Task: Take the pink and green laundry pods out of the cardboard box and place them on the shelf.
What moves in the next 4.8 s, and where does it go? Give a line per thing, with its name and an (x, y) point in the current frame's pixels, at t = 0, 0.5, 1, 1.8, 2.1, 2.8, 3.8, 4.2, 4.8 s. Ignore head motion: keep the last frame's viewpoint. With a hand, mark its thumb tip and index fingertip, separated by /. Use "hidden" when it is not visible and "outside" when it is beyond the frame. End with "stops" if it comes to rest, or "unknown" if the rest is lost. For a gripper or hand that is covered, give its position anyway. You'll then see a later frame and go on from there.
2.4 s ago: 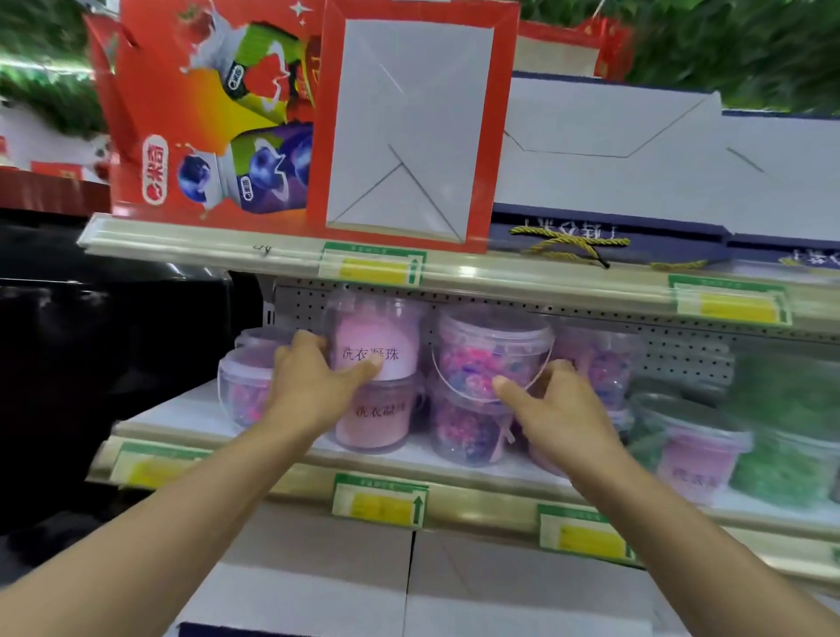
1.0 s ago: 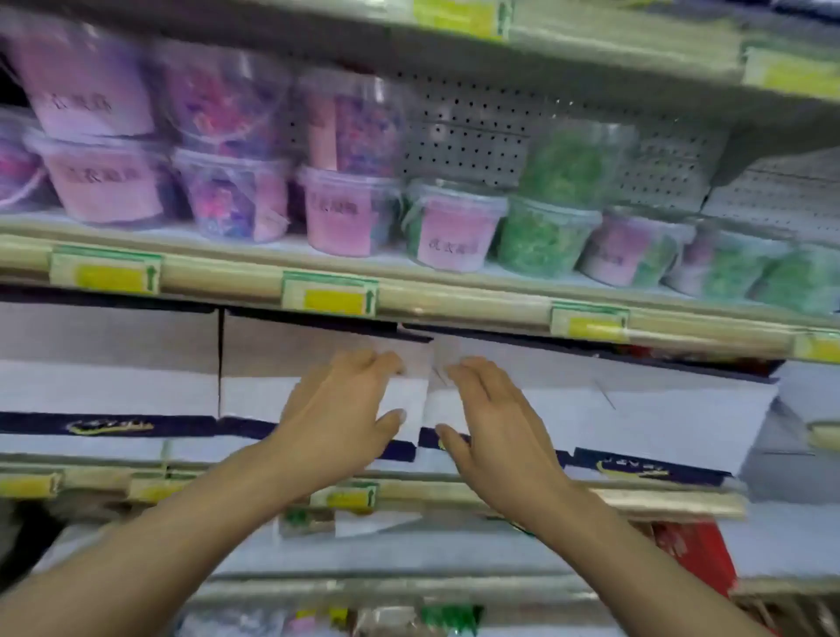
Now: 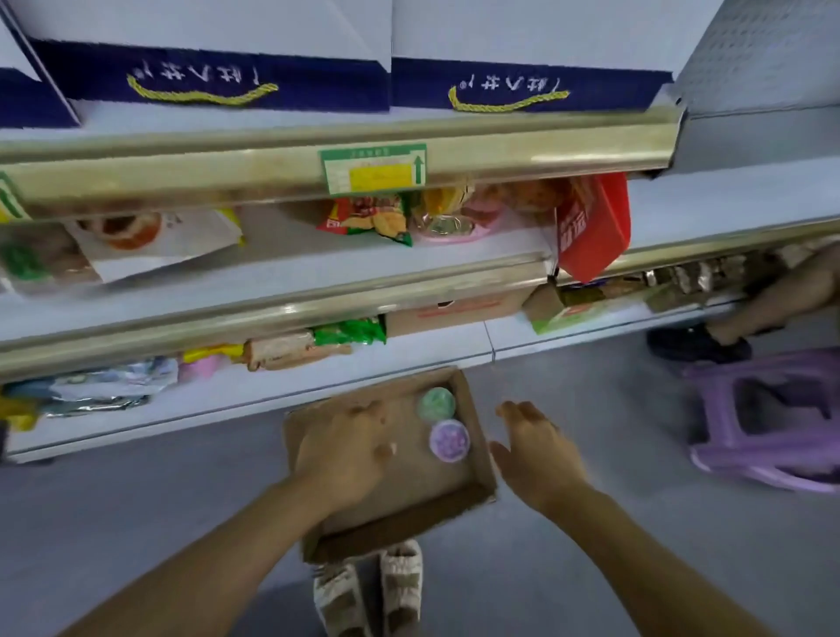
pink laundry pod tub: (449, 440) (449, 440) (449, 440) (405, 433) (391, 429) (389, 431) (388, 431) (388, 432) (412, 383)
green laundry pod tub: (437, 405) (437, 405) (437, 405) (437, 405) (433, 406) (416, 418) (345, 445) (343, 443) (317, 409)
left hand: (391, 431)/(385, 418) (431, 449)/(423, 429) (437, 447)/(430, 431) (390, 436)/(393, 439) (378, 434)/(373, 433) (387, 417)/(410, 430) (340, 447)/(333, 454) (336, 444)/(330, 451) (301, 412)/(302, 416)
right hand: (490, 427)/(491, 398) (485, 453)/(483, 437) (462, 458)/(467, 434) (441, 431)/(454, 404) (428, 421)/(440, 383) (417, 441)/(437, 413) (394, 434)/(402, 438) (393, 431)/(398, 428) (433, 368)/(430, 375)

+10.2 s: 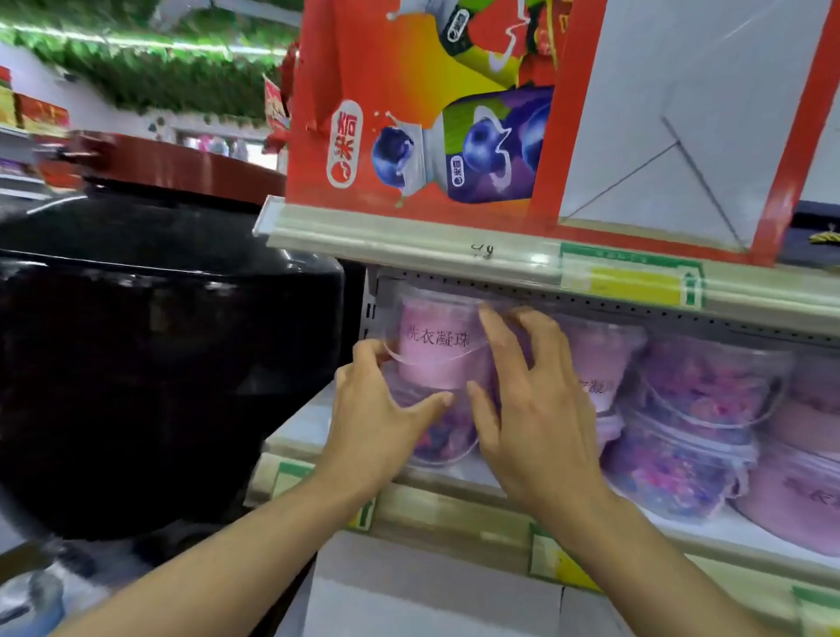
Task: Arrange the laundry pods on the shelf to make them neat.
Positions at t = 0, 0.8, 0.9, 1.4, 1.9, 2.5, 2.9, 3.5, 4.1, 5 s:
pink laundry pod tub: (442, 339) (444, 333) (444, 333) (441, 332) (431, 336) (432, 338) (415, 333) (431, 334) stops
pink laundry pod tub: (440, 426) (433, 415) (434, 417) (423, 417) (412, 416) (421, 423) (416, 421) (410, 421) stops
left hand: (452, 397)/(404, 347) (416, 434)/(388, 353) (410, 434)/(387, 353) (402, 432)/(409, 358) (393, 447)/(403, 357) (419, 443)/(402, 348) (435, 436)/(391, 348) (397, 381)/(386, 307) (390, 431)/(395, 350) (371, 402)/(368, 321)
right hand: (477, 379)/(490, 309) (482, 451)/(479, 402) (479, 453)/(479, 407) (466, 429)/(460, 400) (432, 429)/(443, 402) (496, 348)/(502, 288) (432, 321)/(441, 295) (447, 389)/(490, 309) (414, 402)/(466, 318) (447, 403)/(483, 320)

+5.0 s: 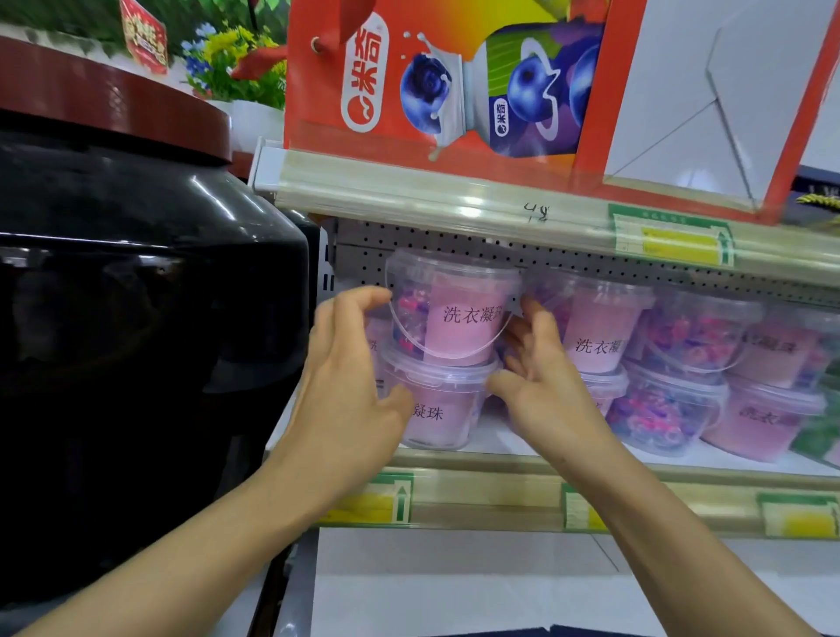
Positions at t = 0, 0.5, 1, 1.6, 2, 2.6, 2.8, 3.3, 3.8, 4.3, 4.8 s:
pink laundry pod tub: (453, 309) (450, 307) (452, 308) (452, 308) (454, 308) (457, 308) (459, 308) (462, 308) (429, 303) (413, 303) (406, 300)
pink laundry pod tub: (437, 399) (437, 398) (439, 398) (437, 399) (439, 401) (438, 400) (440, 400) (445, 400) (414, 398) (399, 397) (392, 394)
pink laundry pod tub: (377, 332) (377, 332) (377, 332) (377, 332) (377, 332) (377, 344) (386, 343) (391, 344) (377, 329) stops
left hand: (399, 388)/(397, 298) (401, 388)/(407, 296) (395, 408)/(406, 311) (408, 417)/(409, 299) (396, 408)/(403, 300) (352, 343)/(364, 308) (362, 330)/(375, 309) (360, 327)/(380, 313) (343, 374)/(352, 306) (377, 394)/(358, 318) (367, 382)/(351, 316)
right hand: (480, 379)/(503, 288) (472, 380)/(514, 295) (462, 378)/(488, 308) (462, 384)/(489, 318) (469, 385)/(500, 324) (459, 399)/(468, 369) (464, 396)/(470, 368) (467, 393)/(479, 368) (428, 393)/(443, 366) (423, 391)/(434, 362) (416, 388)/(429, 353)

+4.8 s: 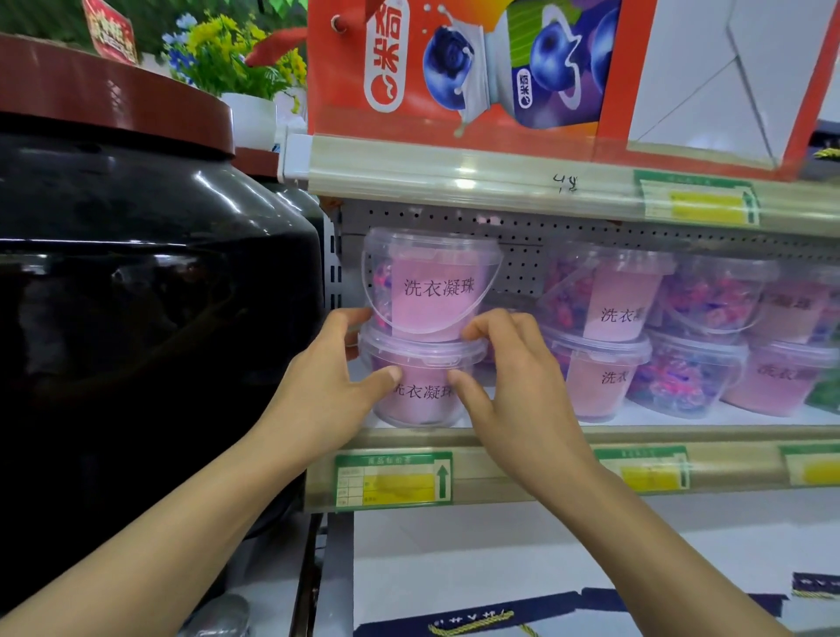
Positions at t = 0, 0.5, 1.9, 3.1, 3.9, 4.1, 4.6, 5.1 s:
pink laundry pod tub: (608, 293) (608, 293) (608, 293) (608, 293) (608, 293) (608, 293) (609, 300) (551, 294)
pink laundry pod tub: (420, 378) (390, 370) stops
pink laundry pod tub: (598, 373) (598, 373) (633, 379) (643, 379) (647, 380) (643, 379) (625, 382) (571, 384)
pink laundry pod tub: hidden (484, 329) (484, 329) (521, 342) (527, 337) (527, 338) (562, 341) hidden
left hand: (400, 367)/(376, 303) (530, 407)/(534, 341) (631, 407)/(602, 325) (517, 313)/(523, 289) (507, 316)/(515, 292) (505, 316)/(516, 288) (553, 383)/(560, 310) (517, 403)/(532, 349)
right hand: (450, 369)/(460, 333) (623, 375)/(635, 339) (665, 375)/(677, 350) (679, 385)/(698, 357) (680, 382)/(699, 355) (674, 382)/(693, 357) (652, 380)/(668, 356) (578, 381)/(598, 354)

